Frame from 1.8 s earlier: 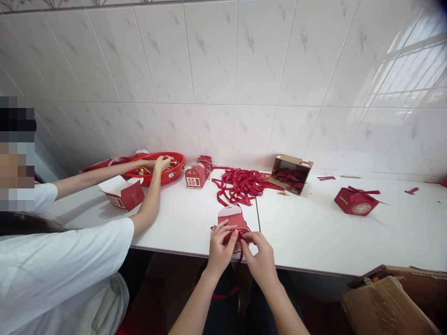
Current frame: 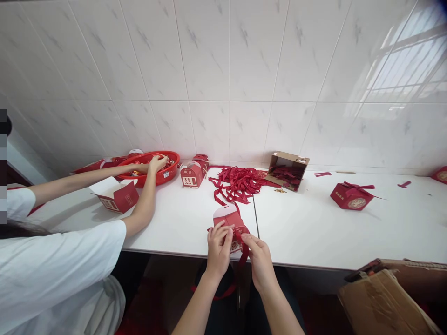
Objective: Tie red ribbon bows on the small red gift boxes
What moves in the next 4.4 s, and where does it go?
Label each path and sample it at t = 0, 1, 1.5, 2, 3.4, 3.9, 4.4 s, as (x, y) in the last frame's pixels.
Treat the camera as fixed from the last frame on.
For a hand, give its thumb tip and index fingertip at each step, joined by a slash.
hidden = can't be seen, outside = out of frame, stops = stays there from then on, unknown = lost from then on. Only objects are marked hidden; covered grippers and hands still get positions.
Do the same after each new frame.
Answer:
small red gift box: (230, 229) (229, 239) (235, 252) (235, 236) (236, 241) (237, 245) (238, 247)
red ribbon: (244, 249) (241, 264) (240, 274) (254, 262) (240, 227) stops
left hand: (232, 229)/(238, 228) (236, 227)/(241, 232) (242, 222)/(243, 227) (230, 215)/(211, 203) (226, 218)/(230, 217) (227, 225)/(228, 223) (228, 228)/(229, 224)
right hand: (243, 233)/(239, 237) (240, 237)/(239, 243) (241, 235)/(240, 230) (278, 250)/(271, 253) (234, 217)/(237, 223) (235, 222)/(241, 228) (236, 221)/(241, 227)

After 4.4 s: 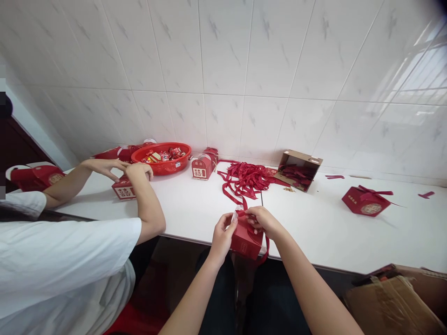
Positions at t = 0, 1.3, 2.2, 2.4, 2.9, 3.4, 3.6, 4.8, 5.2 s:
red ribbon: (247, 219) (246, 216) (252, 219) (253, 219) (251, 215) (249, 216) (249, 217) (253, 212) (254, 212)
left hand: (238, 218)/(239, 215) (229, 207)/(235, 214) (230, 204)/(231, 215) (236, 210)/(233, 216) (215, 222)/(213, 226) (205, 224)/(203, 228) (202, 224)/(200, 229) (239, 212)/(241, 213) (241, 213)/(243, 216)
right hand: (245, 212)/(251, 219) (245, 212)/(252, 220) (277, 221)/(272, 217) (269, 227)/(265, 223) (273, 226)/(272, 234) (286, 229)/(283, 228) (296, 228)/(292, 226) (269, 226)/(265, 216) (268, 226)/(265, 214)

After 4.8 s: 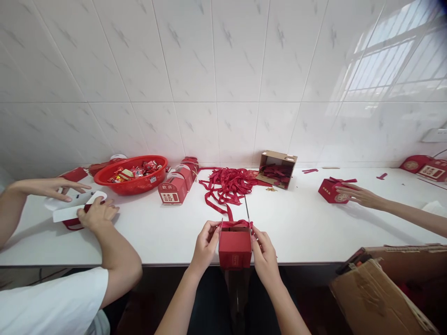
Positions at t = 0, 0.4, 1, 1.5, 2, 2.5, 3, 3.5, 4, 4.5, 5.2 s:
red ribbon: (235, 224) (236, 224) (236, 225) (236, 226) (236, 225) (235, 224) (236, 224) (235, 225) (237, 226) (236, 227) (234, 211)
left hand: (220, 228)/(223, 228) (222, 229)/(225, 231) (217, 228)/(217, 222) (204, 229)/(201, 228) (212, 234)/(216, 235) (199, 234)/(203, 223) (197, 238)/(202, 229) (188, 233)/(187, 225) (198, 201)/(193, 197) (216, 186)/(214, 181) (233, 201)/(231, 205)
right hand: (253, 237)/(249, 225) (252, 237)/(249, 223) (255, 233)/(253, 223) (266, 227)/(267, 225) (266, 229)/(263, 230) (267, 229)/(266, 232) (280, 228)/(281, 228) (286, 227)/(288, 227) (286, 198)/(285, 195) (260, 186)/(257, 183) (236, 200)/(235, 198)

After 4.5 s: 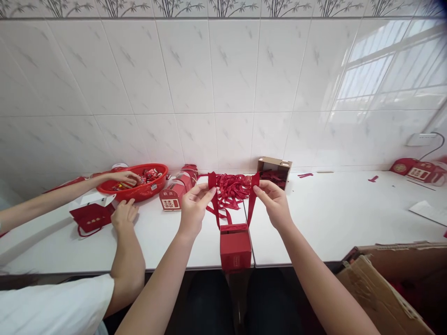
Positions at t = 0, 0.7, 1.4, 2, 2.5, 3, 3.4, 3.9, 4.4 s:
red ribbon: (235, 226) (233, 211) (231, 212) (236, 226) (231, 228) (235, 229) stops
left hand: (217, 189)/(214, 185) (232, 202)/(230, 207) (226, 209)/(233, 214) (197, 240)/(200, 240) (216, 227)/(217, 222) (225, 229)/(223, 232) (225, 229)/(220, 233) (212, 230)/(201, 244) (208, 246)/(211, 251)
right hand: (256, 188)/(253, 186) (234, 202)/(234, 200) (239, 208)/(230, 207) (276, 229)/(272, 231) (240, 240)/(230, 219) (236, 234)/(234, 210) (251, 228)/(252, 236) (266, 224)/(273, 239) (272, 237)/(270, 249)

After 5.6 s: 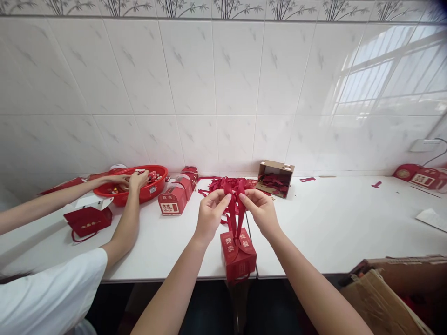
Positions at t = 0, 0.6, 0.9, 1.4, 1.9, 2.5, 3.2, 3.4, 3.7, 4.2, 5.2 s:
red ribbon: (237, 223) (236, 224) (237, 239) (236, 240) (236, 241) (233, 237) (233, 239) (235, 240) (234, 238) (233, 237) (237, 240)
left hand: (232, 195)/(233, 195) (229, 192)/(230, 191) (193, 217)/(193, 220) (184, 234)/(185, 235) (241, 275)/(216, 237) (234, 268)/(212, 233) (232, 269)/(213, 234) (221, 248)/(215, 230) (231, 244)/(227, 227) (232, 246)/(227, 227) (231, 245)/(232, 237)
right hand: (241, 196)/(241, 196) (249, 192)/(250, 194) (277, 205)/(279, 209) (281, 222)/(285, 228) (247, 258)/(241, 240) (240, 267)/(236, 240) (239, 260)/(235, 235) (245, 245)/(240, 224) (240, 243)/(234, 235) (239, 241)/(238, 244) (248, 241)/(243, 228)

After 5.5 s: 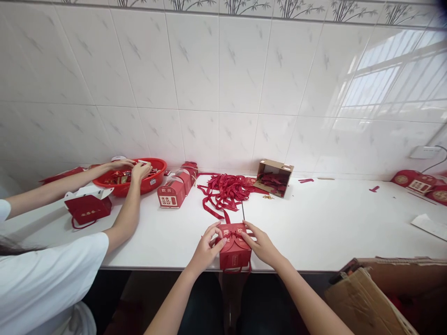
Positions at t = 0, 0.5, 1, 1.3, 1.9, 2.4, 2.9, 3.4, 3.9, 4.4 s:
red ribbon: (233, 234) (233, 237) (234, 233) (233, 233) (235, 236) (238, 237) (245, 235) (242, 231) (239, 232) (233, 232)
left hand: (225, 238)/(222, 241) (222, 229)/(215, 244) (226, 228)/(215, 238) (226, 227)/(213, 239) (224, 233)/(212, 242) (224, 233)/(219, 232) (242, 236)/(243, 233) (238, 227)/(236, 230) (225, 227)/(224, 223) (224, 230)/(214, 240)
right hand: (243, 234)/(241, 222) (241, 242)/(254, 249) (247, 251)/(250, 240) (244, 242)/(250, 239) (247, 230)/(251, 235) (255, 239)/(261, 245) (250, 233)/(247, 233) (248, 232)/(247, 232) (240, 227)/(238, 231) (237, 227)/(235, 231)

